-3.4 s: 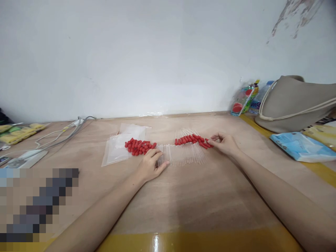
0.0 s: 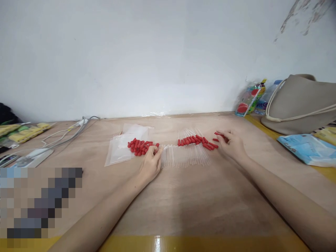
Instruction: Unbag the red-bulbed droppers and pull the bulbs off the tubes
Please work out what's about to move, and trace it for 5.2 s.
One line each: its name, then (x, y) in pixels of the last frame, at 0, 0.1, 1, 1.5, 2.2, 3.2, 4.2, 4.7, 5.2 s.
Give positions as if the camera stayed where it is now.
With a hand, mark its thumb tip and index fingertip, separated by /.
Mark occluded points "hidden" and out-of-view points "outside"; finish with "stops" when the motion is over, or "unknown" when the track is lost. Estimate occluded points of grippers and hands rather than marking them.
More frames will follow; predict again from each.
red rubber bulb: (219, 134) (222, 133) (217, 141) (216, 143) hidden hidden hidden hidden hidden
red rubber bulb: hidden hidden hidden (206, 140) (200, 133) (185, 170) (220, 133) (218, 136) (215, 142)
clear dropper tube: hidden hidden hidden (198, 133) (191, 128) (173, 170) (165, 147) (169, 153) hidden
left hand: (160, 155)/(166, 146) (161, 154)/(166, 148) (169, 160)/(168, 156) (168, 159)/(168, 156) (167, 160)/(168, 154) (175, 172)/(178, 170) (161, 155)/(166, 146) (171, 161)/(171, 156) (174, 172)/(175, 155)
right hand: (218, 135)/(215, 132) (221, 135)/(221, 131) (218, 138)/(216, 140) (216, 136)/(215, 140) (201, 134)/(200, 135) (184, 172)/(180, 169) (216, 134)/(214, 130) (217, 136)/(216, 135) (214, 137)/(214, 138)

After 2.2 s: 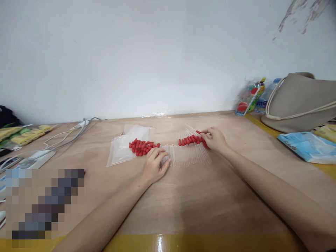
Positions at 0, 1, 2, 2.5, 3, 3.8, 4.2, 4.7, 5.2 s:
red rubber bulb: (200, 133) (186, 169) (220, 132) (218, 136) (216, 141) hidden hidden hidden hidden
clear dropper tube: (191, 128) (174, 169) (166, 147) (170, 153) hidden hidden hidden hidden hidden
red rubber bulb: hidden hidden hidden hidden hidden (195, 134) (189, 159) (186, 166) (188, 168)
clear dropper tube: hidden hidden hidden hidden hidden (188, 128) (178, 159) (175, 166) (177, 168)
left hand: (169, 160)/(169, 154) (176, 171)/(179, 170) (162, 155)/(167, 146) (172, 160)/(172, 156) (175, 171)/(176, 155) (174, 161)/(173, 147) (174, 163)/(179, 156) (177, 167)/(181, 165) (176, 170)/(182, 167)
right hand: (202, 134)/(201, 134) (185, 171)/(181, 169) (217, 133)/(214, 129) (218, 136)/(217, 135) (214, 136)/(215, 137) (197, 134)/(197, 137) (194, 160)/(191, 159) (185, 168)/(179, 163) (189, 171)/(182, 168)

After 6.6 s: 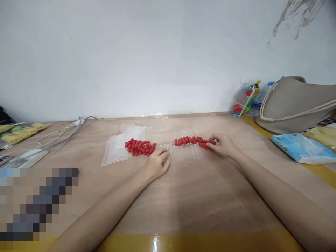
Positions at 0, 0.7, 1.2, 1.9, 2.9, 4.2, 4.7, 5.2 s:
red rubber bulb: hidden (202, 139) (202, 138) (198, 136) (184, 170) (203, 144) (210, 130) (209, 138)
clear dropper tube: hidden (195, 132) (195, 132) (191, 130) (173, 170) (161, 149) (168, 151) hidden
left hand: (169, 158)/(172, 154) (173, 169)/(173, 156) (173, 166)/(176, 157) (169, 160)/(171, 146) (175, 173)/(179, 172) (159, 152)/(165, 146) (167, 156)/(171, 155) (172, 162)/(174, 157)
right hand: (208, 143)/(209, 143) (202, 137)/(206, 140) (198, 137)/(204, 140) (196, 140)/(194, 135) (185, 174)/(180, 171) (201, 144)/(200, 140) (209, 131)/(208, 131) (207, 138)/(209, 139)

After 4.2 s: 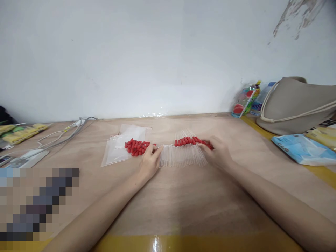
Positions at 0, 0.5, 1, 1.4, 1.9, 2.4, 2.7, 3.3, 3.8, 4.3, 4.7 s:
red rubber bulb: (203, 145) (210, 131) (209, 138) (209, 140) hidden hidden hidden hidden hidden hidden hidden
clear dropper tube: (161, 149) (168, 152) hidden hidden hidden hidden hidden hidden hidden hidden hidden
red rubber bulb: hidden hidden hidden (198, 139) (199, 140) (200, 137) (191, 156) (185, 161) (185, 163) (188, 163) (200, 150)
clear dropper tube: hidden hidden hidden (192, 132) (193, 133) (194, 130) (180, 155) (174, 161) (174, 163) (175, 164) (168, 153)
left hand: (159, 152)/(165, 146) (167, 156)/(171, 156) (172, 163)/(174, 157) (174, 169)/(175, 154) (176, 168)/(175, 152) (173, 163)/(174, 150) (172, 160)/(174, 149) (176, 160)/(179, 158) (175, 164)/(179, 162) (174, 165)/(178, 163) (166, 157)/(169, 155)
right hand: (201, 144)/(200, 140) (210, 132)/(209, 131) (207, 138)/(209, 140) (209, 136)/(209, 139) (197, 136)/(202, 140) (195, 131)/(200, 135) (189, 155)/(187, 153) (183, 160)/(181, 159) (184, 164)/(181, 162) (190, 165)/(184, 164) (197, 153)/(194, 151)

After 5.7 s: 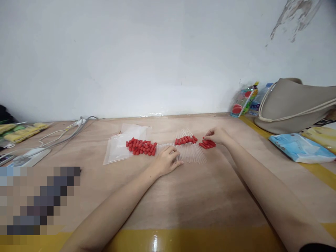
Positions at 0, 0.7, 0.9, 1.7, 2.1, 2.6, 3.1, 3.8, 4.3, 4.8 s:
red rubber bulb: (195, 139) (195, 139) (196, 138) (186, 157) (184, 161) (187, 162) (199, 144) (208, 136) (209, 139) hidden
clear dropper tube: (189, 132) (189, 133) (190, 132) (176, 157) (174, 161) (176, 162) (170, 152) (179, 154) hidden hidden
left hand: (183, 162)/(181, 156) (182, 166)/(181, 154) (182, 163)/(181, 153) (174, 159)/(178, 155) (174, 161)/(178, 161) (174, 163)/(178, 163) (166, 155)/(169, 152) (181, 157)/(182, 155) (188, 166)/(183, 156) (169, 160)/(169, 155)
right hand: (205, 138)/(207, 139) (194, 137)/(197, 140) (195, 137)/(197, 138) (185, 158)/(182, 156) (182, 162)/(181, 160) (186, 163)/(183, 163) (198, 146)/(196, 144) (206, 138)/(207, 138) (206, 135)/(209, 139) (194, 138)/(196, 142)

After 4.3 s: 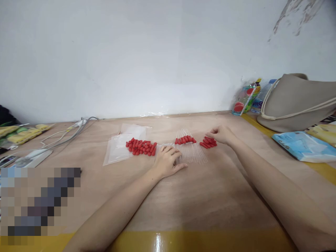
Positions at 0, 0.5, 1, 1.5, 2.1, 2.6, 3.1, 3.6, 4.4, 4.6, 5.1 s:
red rubber bulb: (193, 140) (194, 139) (196, 134) (185, 156) (182, 161) (189, 158) (214, 129) (212, 133) (211, 135) (211, 136) hidden
clear dropper tube: (188, 133) (188, 133) (189, 129) (174, 157) (172, 161) (173, 160) (171, 146) (178, 153) hidden hidden hidden
left hand: (188, 166)/(183, 156) (169, 160)/(169, 156) (168, 159)/(169, 154) (171, 159)/(173, 155) (173, 162)/(175, 159) (167, 162)/(170, 159) (167, 152)/(173, 149) (179, 154)/(181, 152) (176, 165)/(176, 159) stops
right hand: (207, 134)/(210, 138) (194, 137)/(197, 141) (194, 134)/(196, 138) (186, 157)/(183, 152) (180, 161)/(179, 160) (188, 160)/(185, 158) (212, 131)/(210, 126) (212, 134)/(213, 133) (214, 130)/(211, 135) (213, 128)/(210, 133) (188, 136)/(192, 140)

